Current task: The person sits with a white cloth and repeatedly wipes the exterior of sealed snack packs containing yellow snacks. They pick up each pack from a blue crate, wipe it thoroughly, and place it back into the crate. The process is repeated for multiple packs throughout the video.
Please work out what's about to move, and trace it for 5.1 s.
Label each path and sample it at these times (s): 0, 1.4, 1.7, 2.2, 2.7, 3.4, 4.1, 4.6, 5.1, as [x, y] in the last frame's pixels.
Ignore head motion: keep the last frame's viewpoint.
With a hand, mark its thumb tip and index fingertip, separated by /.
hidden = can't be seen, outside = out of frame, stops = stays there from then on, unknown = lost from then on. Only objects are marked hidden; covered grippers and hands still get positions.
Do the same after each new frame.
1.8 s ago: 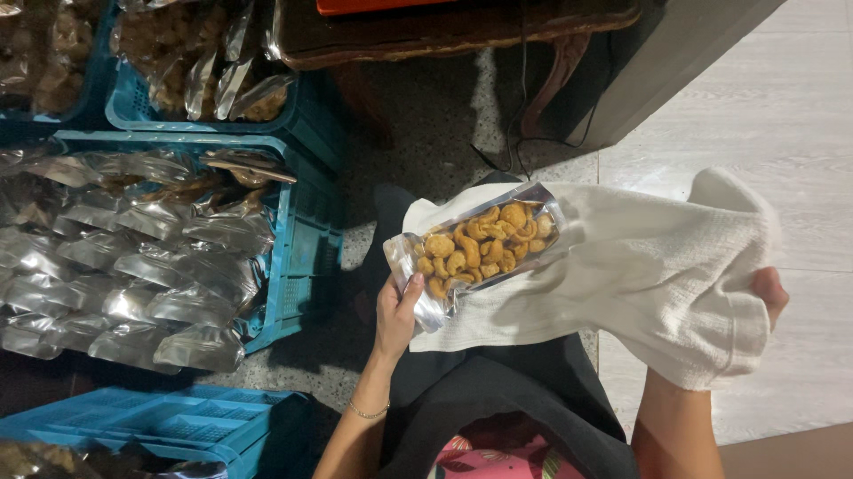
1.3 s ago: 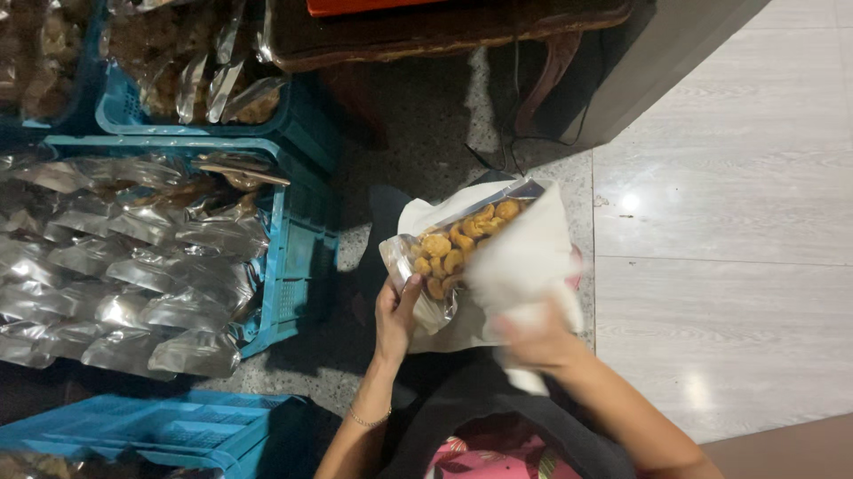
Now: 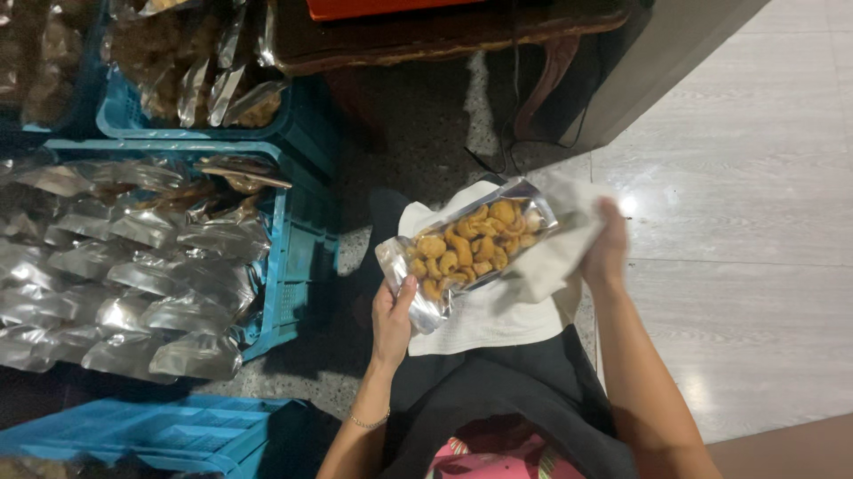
white cloth: [533, 273] [595, 275] [492, 253] [536, 266] [508, 250] [565, 274] [521, 278] [526, 276] [534, 280]
foil pack of yellow snacks: [469, 247] [473, 258] [471, 224] [460, 273] [439, 319] [459, 310] [456, 308] [460, 303] [457, 295]
left hand: [410, 277]/[421, 270] [428, 304]/[422, 296] [417, 332]/[418, 332] [412, 317]/[414, 322] [413, 329]/[415, 330] [494, 253]/[518, 246] [461, 233]/[470, 222] [480, 229]/[486, 226] [479, 221]/[482, 216]
right hand: [607, 201]/[584, 198] [725, 285]/[677, 271] [439, 321]/[427, 288] [581, 192]/[562, 181] [446, 302]/[429, 268] [624, 239]/[596, 234] [488, 248]/[490, 239] [512, 253]/[513, 245] [538, 291]/[536, 282]

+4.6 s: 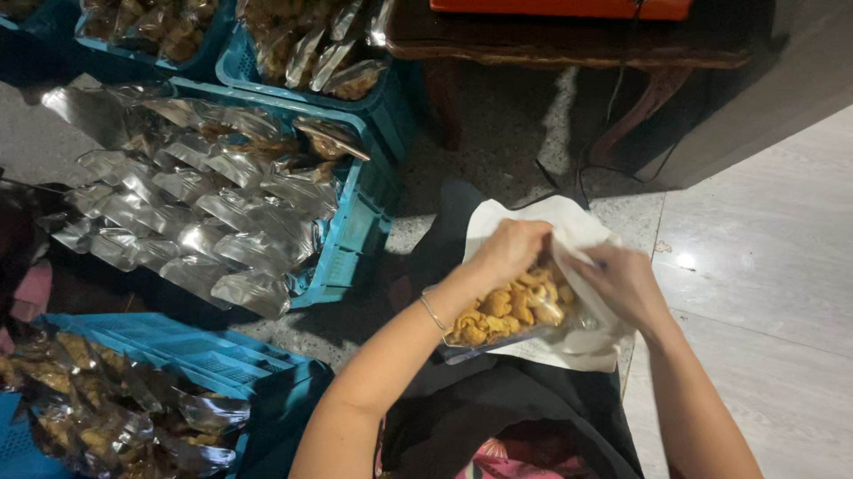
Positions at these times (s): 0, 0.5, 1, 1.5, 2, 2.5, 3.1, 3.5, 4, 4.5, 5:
white cloth: [580, 293] [585, 300] [643, 305] [608, 316] [605, 320] [589, 316] [585, 321] [576, 327] [578, 327] [583, 324] [594, 291]
foil pack of yellow snacks: [507, 303] [509, 293] [525, 291] [523, 290] [522, 290] [521, 293] [521, 293] [517, 297] [515, 294] [515, 291] [509, 281]
left hand: [545, 236]/[550, 235] [548, 227]/[551, 223] [591, 252]/[562, 215] [582, 251]/[565, 214] [584, 246]/[569, 230] [586, 244]/[566, 239] [581, 247]/[570, 234] [576, 248]/[572, 223] [562, 235]/[560, 232] [556, 227]/[551, 226] [564, 236]/[562, 229]
right hand: [571, 267]/[572, 260] [587, 312]/[586, 303] [806, 318]/[789, 295] [620, 284]/[625, 268] [615, 281]/[627, 260] [589, 281]/[611, 259] [583, 274]/[610, 249] [581, 263]/[591, 231] [565, 250]/[568, 242] [562, 258]/[571, 256] [580, 310]/[587, 302]

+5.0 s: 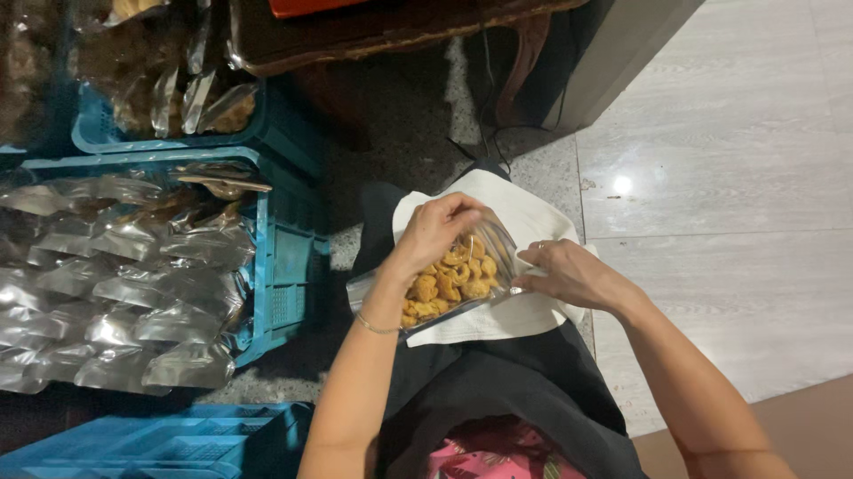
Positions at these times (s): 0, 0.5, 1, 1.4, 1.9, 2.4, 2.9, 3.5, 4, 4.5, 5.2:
white cloth: [526, 259] [508, 261] [500, 254] [519, 242] [499, 241] [517, 254] [503, 251] [503, 247] [492, 270] [503, 242] [507, 244]
foil pack of yellow snacks: [443, 277] [319, 202] [354, 177] [348, 190] [341, 187] stops
foil pack of yellow snacks: [225, 181] [225, 181] [225, 181] [225, 181] [240, 183] [294, 193] [400, 249] [415, 258] [439, 251] [418, 294] [421, 292]
left hand: [480, 218]/[478, 212] [289, 170]/[290, 160] [338, 180]/[339, 163] [340, 198]/[332, 175] [239, 179]/[222, 159] [214, 218]/[222, 233] [398, 270]/[404, 272] [396, 267]/[400, 273] [395, 259]/[396, 268] [408, 302]/[412, 296] [403, 305]/[405, 298]
right hand: [518, 282]/[524, 271] [564, 213]/[558, 215] [578, 192]/[563, 192] [623, 151]/[594, 149] [597, 117]/[571, 127] [602, 188]/[593, 176] [404, 269]/[414, 219] [425, 258]/[441, 207] [474, 226]/[482, 194] [456, 309]/[440, 272] [416, 287]/[417, 241]

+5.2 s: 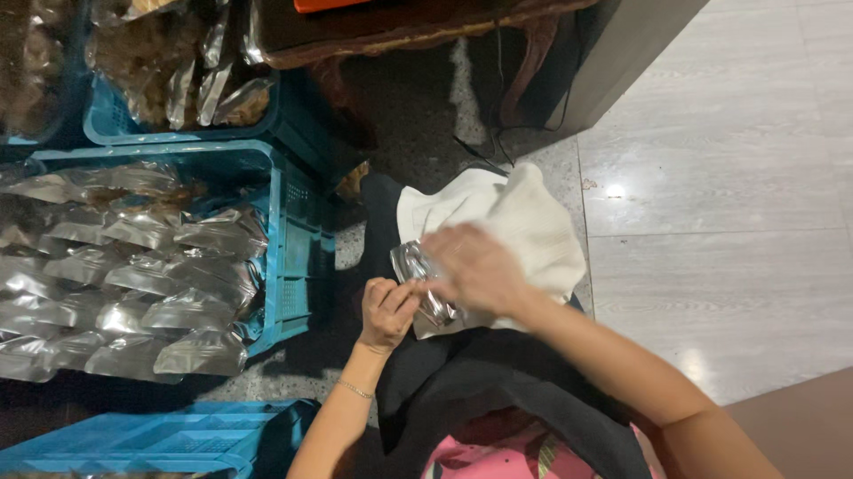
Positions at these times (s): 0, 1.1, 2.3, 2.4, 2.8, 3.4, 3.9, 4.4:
white cloth: [520, 237] [517, 257] [509, 265] [513, 267] [522, 270] [538, 268] [544, 262] [519, 285]
foil pack of yellow snacks: [433, 286] [446, 293] [442, 285] [440, 282] [447, 264] [463, 273] [461, 277] [455, 283]
left hand: [415, 299]/[418, 292] [422, 210]/[403, 185] [458, 204]/[461, 194] [459, 202]/[460, 194] [453, 188]/[444, 178] [512, 211]/[483, 199] [503, 212]/[495, 212] [496, 220]/[489, 201]
right hand: [430, 280]/[431, 234] [521, 212]/[527, 198] [489, 218]/[488, 216] [509, 239]/[509, 235] [534, 249]/[530, 251] [567, 234]/[568, 233] [569, 221]/[570, 210] [508, 241]/[507, 216]

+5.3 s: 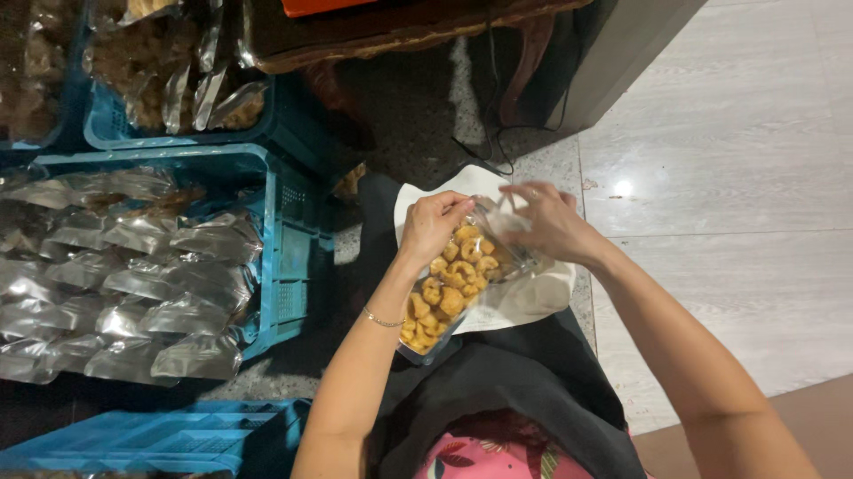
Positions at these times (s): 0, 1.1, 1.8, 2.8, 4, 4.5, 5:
white cloth: [520, 277] [481, 270] [467, 271] [521, 257] [509, 276] [516, 240] [515, 237]
foil pack of yellow snacks: [449, 282] [326, 207] [339, 217] stops
foil pack of yellow snacks: [216, 238] [216, 238] [216, 238] [386, 223] [455, 236] [433, 224] [430, 268]
left hand: [471, 204]/[469, 202] [289, 217]/[291, 200] [282, 255]/[268, 227] [303, 251]/[323, 262] [407, 260]/[411, 255] [414, 286]/[417, 284] [408, 283]/[410, 278]
right hand: [504, 244]/[505, 207] [436, 247]/[431, 184] [430, 255]/[410, 211] [628, 199]/[606, 207] [534, 186]/[521, 174] [436, 278]/[417, 244] [446, 235]/[438, 212]

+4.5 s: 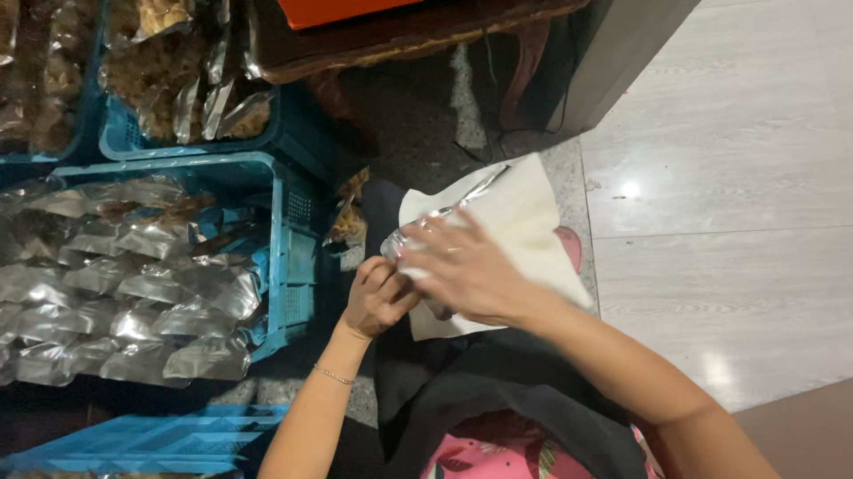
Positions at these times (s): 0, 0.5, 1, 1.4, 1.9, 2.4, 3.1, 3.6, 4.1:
white cloth: [513, 239] [512, 238] [509, 256] [521, 276] [500, 258] [506, 270] [505, 279] [522, 272] [523, 276]
foil pack of yellow snacks: [433, 226] [430, 268] [421, 235] [442, 267] [435, 265] [435, 256] [442, 264] stops
left hand: [415, 286]/[418, 284] [409, 284]/[411, 279] [417, 250]/[429, 238] [444, 207]/[446, 178] [460, 199]/[462, 194] [462, 190]/[459, 189] [491, 193]/[465, 181] [497, 198]/[468, 185] [492, 199]/[476, 193]
right hand: [436, 278]/[417, 246] [446, 237]/[438, 214] [587, 173]/[562, 173] [526, 217]/[510, 212] [498, 226]/[497, 218] [504, 242]/[505, 237] [513, 267]/[521, 245] [574, 204]/[557, 202] [556, 194]/[544, 194]

